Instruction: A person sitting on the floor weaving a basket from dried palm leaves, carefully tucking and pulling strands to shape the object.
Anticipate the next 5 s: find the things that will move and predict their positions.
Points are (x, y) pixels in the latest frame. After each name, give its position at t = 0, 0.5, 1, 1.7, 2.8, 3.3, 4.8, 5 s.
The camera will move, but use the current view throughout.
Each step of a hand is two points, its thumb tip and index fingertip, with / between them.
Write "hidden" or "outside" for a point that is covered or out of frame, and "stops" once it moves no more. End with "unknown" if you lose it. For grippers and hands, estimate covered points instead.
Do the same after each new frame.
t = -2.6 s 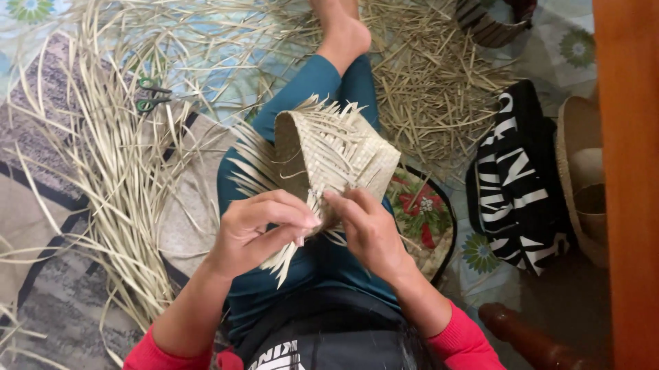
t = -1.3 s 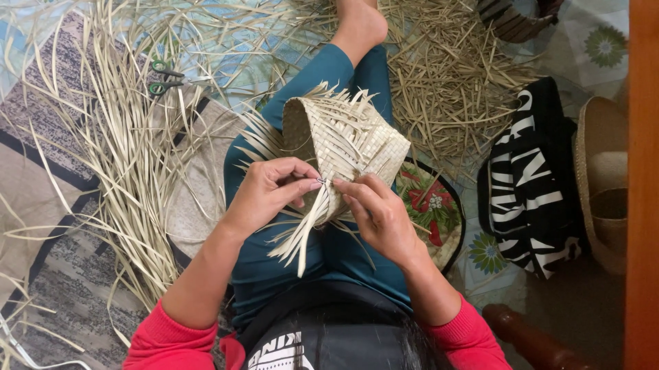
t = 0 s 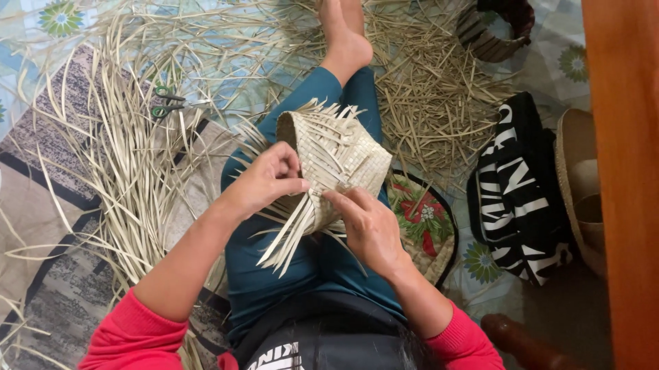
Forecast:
partly woven palm-leaf basket: (329, 160) (330, 157) (325, 157) (327, 156) (329, 150) (329, 148) (330, 144) (331, 142)
left hand: (306, 187)/(299, 171) (315, 175)/(313, 171) (295, 166)/(294, 164) (311, 169)/(313, 165) (307, 180)/(294, 142) (307, 188)/(291, 143) (298, 198)/(308, 192) (287, 191)/(303, 198)
right hand: (340, 205)/(324, 195) (339, 198)/(324, 187) (355, 216)/(321, 195) (356, 215)/(333, 201) (339, 199)/(315, 183) (340, 206)/(316, 184) (337, 191)/(330, 182) (340, 187)/(331, 180)

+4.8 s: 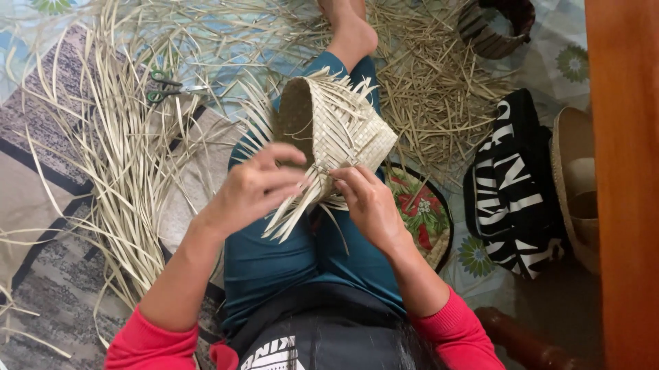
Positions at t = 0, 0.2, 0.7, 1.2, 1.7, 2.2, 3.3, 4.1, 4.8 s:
partly woven palm-leaf basket: (332, 134) (333, 132) (341, 136) (339, 141) (336, 142) (334, 142) (332, 139) (320, 144) (317, 148)
left hand: (298, 187)/(309, 181) (288, 179)/(304, 186) (310, 197)/(313, 191) (318, 182)/(318, 183) (318, 187)/(320, 183) (315, 183)/(316, 177) (311, 184)/(311, 188) (311, 192)/(312, 195) (320, 194)/(325, 193)
right hand: (337, 181)/(330, 172) (341, 177)/(331, 170) (361, 179)/(348, 169) (348, 187)/(341, 181) (347, 191)/(341, 187) (345, 190)/(338, 188) (341, 186)/(335, 187) (338, 197)/(332, 193) (353, 198)/(345, 188)

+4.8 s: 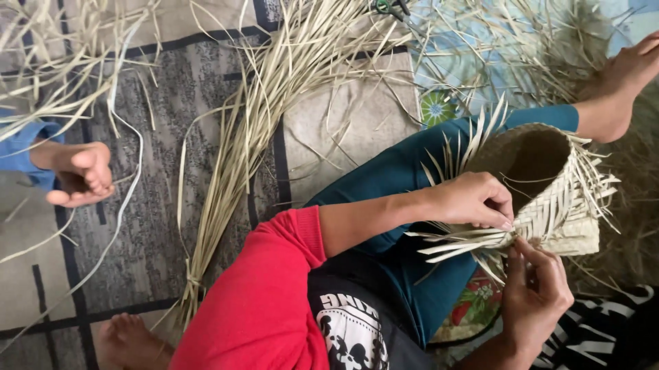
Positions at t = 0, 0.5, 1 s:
partly woven palm-leaf basket: (541, 189) (570, 199) (581, 203)
left hand: (502, 228)/(503, 229) (512, 244)/(532, 229) (515, 227)/(525, 203)
right hand: (514, 253)/(522, 241) (533, 257)/(535, 245) (546, 262)/(545, 246)

